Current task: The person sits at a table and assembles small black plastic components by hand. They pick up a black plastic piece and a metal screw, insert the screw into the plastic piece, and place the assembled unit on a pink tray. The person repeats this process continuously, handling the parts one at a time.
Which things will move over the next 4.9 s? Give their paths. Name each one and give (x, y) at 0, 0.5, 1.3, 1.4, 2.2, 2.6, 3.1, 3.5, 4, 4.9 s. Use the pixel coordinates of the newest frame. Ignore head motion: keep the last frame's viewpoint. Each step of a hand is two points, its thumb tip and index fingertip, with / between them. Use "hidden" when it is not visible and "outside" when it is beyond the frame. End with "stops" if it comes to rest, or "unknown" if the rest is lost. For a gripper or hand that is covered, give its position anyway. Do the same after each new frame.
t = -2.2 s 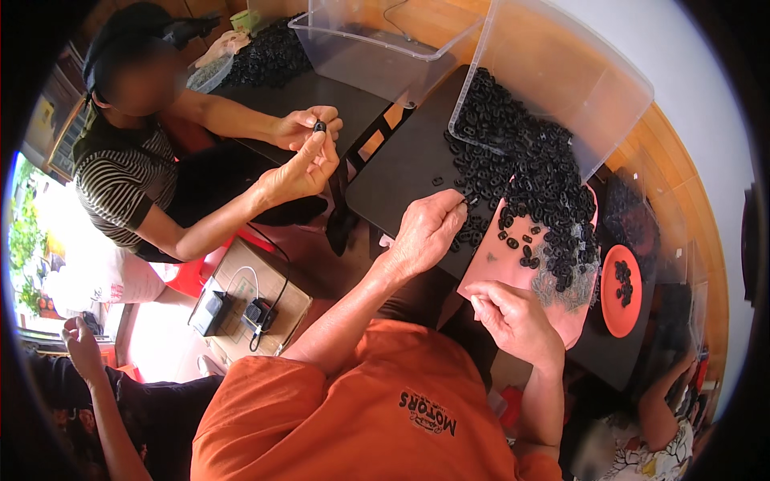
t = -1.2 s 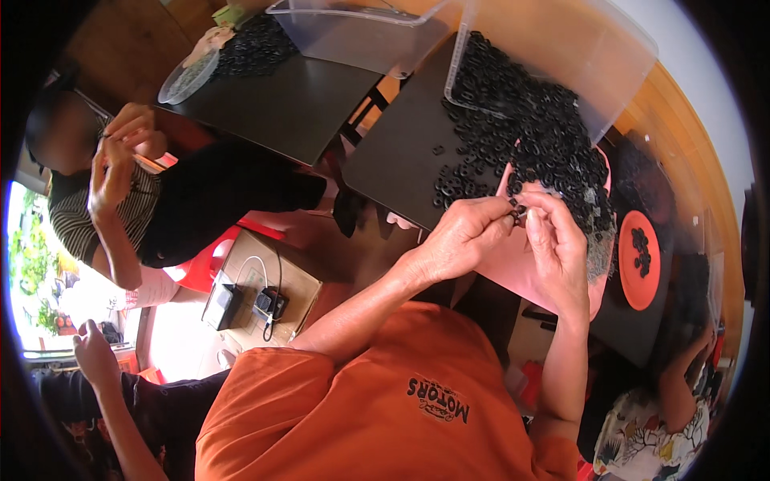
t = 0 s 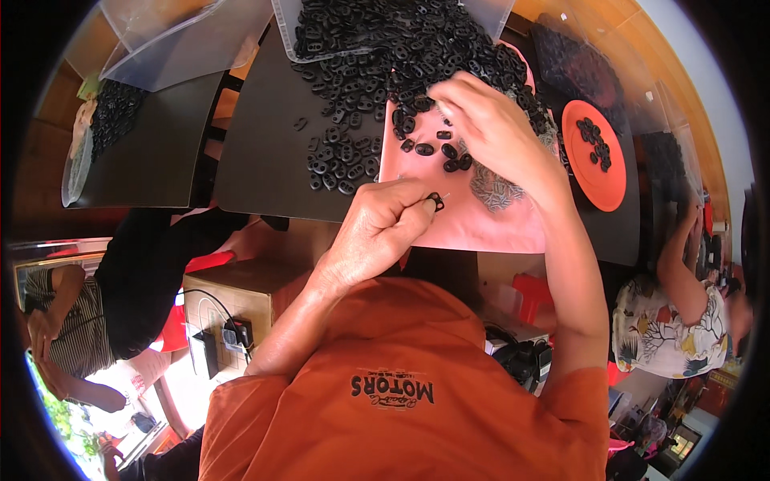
black two-hole plastic insert: (434, 202) (414, 175) (419, 176) (418, 175) (427, 198) (430, 197) (432, 196) (415, 172) (429, 180) (435, 184)
black oval plastic shell: hidden hidden hidden hidden (401, 134) (401, 134) (406, 122) (442, 135) (448, 163) (443, 173)
small metal spring: (446, 195) (421, 167) (426, 167) (424, 166) (437, 191) (440, 189) (441, 189) (422, 164) (436, 173) hidden
left hand: (424, 203)/(426, 215) (409, 181)/(420, 190) (413, 180)/(420, 195) (412, 179)/(420, 195) (420, 201)/(415, 209) (422, 199)/(415, 208) (421, 198)/(418, 205) (407, 172)/(418, 189) (422, 179)/(431, 192) (427, 189)/(432, 203)
right hand: (444, 111)/(443, 105) (445, 136)/(436, 122) (448, 135)/(442, 130) (439, 137)/(435, 133) (416, 121)/(426, 118) (431, 125)/(429, 119) (410, 127)/(416, 117) (443, 133)/(447, 147) (445, 154)/(468, 177) (445, 167)/(459, 185)

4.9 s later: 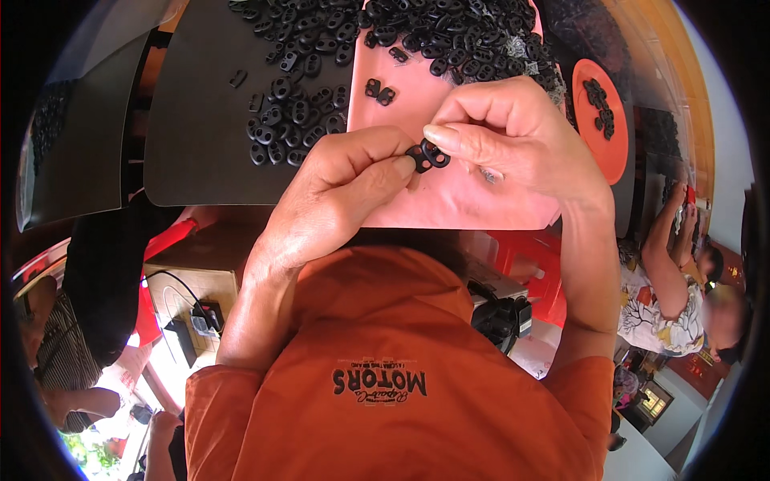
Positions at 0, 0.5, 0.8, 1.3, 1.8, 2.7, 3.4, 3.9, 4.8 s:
black two-hole plastic insert: (419, 158) (423, 152) (418, 155) (407, 150) (417, 177) hidden (411, 172) (419, 164) hidden
black oval plastic shell: (436, 152) (438, 146) (430, 153) (413, 146) (421, 182) (414, 182) (423, 181) (427, 170) (615, 124)
left hand: (408, 165)/(414, 183) (412, 161)/(418, 182) (406, 164)/(412, 184) (393, 153)/(403, 179) (401, 163)/(393, 193) (390, 178)/(381, 202) (393, 172)/(393, 191) (398, 155)/(406, 175) (404, 158)/(390, 195)
right hand: (435, 139)/(453, 161) (436, 134)/(450, 143) (425, 138)/(439, 150) (401, 180)/(420, 127) (416, 193)/(431, 154) (408, 198)/(435, 173) (449, 158)/(450, 174) (421, 179)/(446, 169) (617, 116)/(606, 129)

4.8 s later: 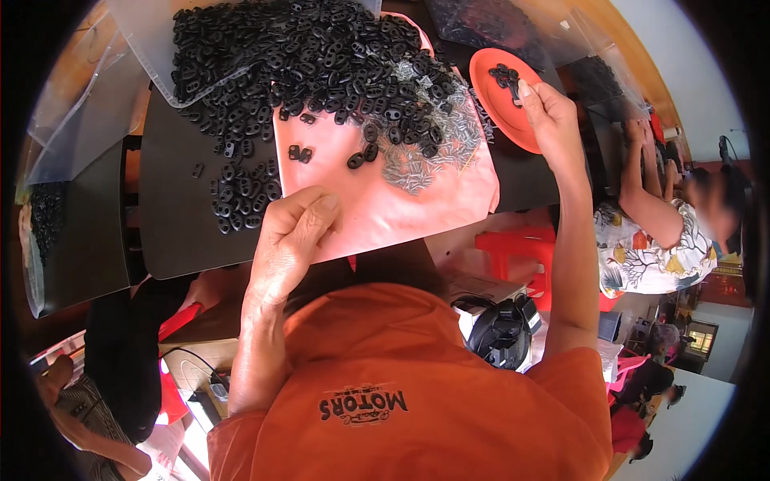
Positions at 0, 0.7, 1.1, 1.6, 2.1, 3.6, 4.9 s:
black two-hole plastic insert: (306, 155) (306, 155) (304, 156) (321, 168) (330, 223) (336, 193) (327, 188)
left hand: (329, 196)/(330, 229) (349, 211)/(337, 233) (353, 214)/(344, 233) (323, 189)/(337, 211) (324, 212)/(344, 220) (334, 199)/(335, 206) (326, 191)/(337, 196)
right hand: (519, 85)/(519, 103) (343, 118)/(333, 112) (337, 159)/(327, 149) (345, 171)/(335, 161) (354, 228)/(326, 206) (335, 124)/(330, 119) (333, 174)/(349, 178)

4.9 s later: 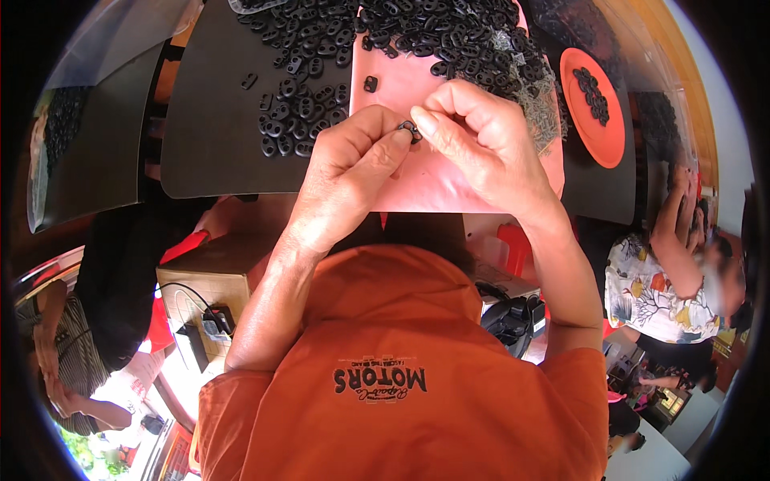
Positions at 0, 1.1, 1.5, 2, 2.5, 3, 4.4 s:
black two-hole plastic insert: (409, 131) (423, 155) (429, 150) (436, 143) hidden hidden hidden
small metal spring: (415, 124) (436, 149) hidden hidden hidden hidden hidden
left hand: (405, 134)/(413, 144) (416, 158)/(403, 171) (422, 161)/(436, 145) (426, 152)/(429, 153) (424, 144)/(427, 145) (430, 134)/(431, 116) (444, 156)/(437, 141)
right hand: (420, 118)/(433, 128) (435, 59)/(426, 51) (430, 62)/(422, 53) (434, 78)/(430, 71) (383, 56)/(370, 39) (300, 98)/(299, 90) (116, 177)/(123, 166)

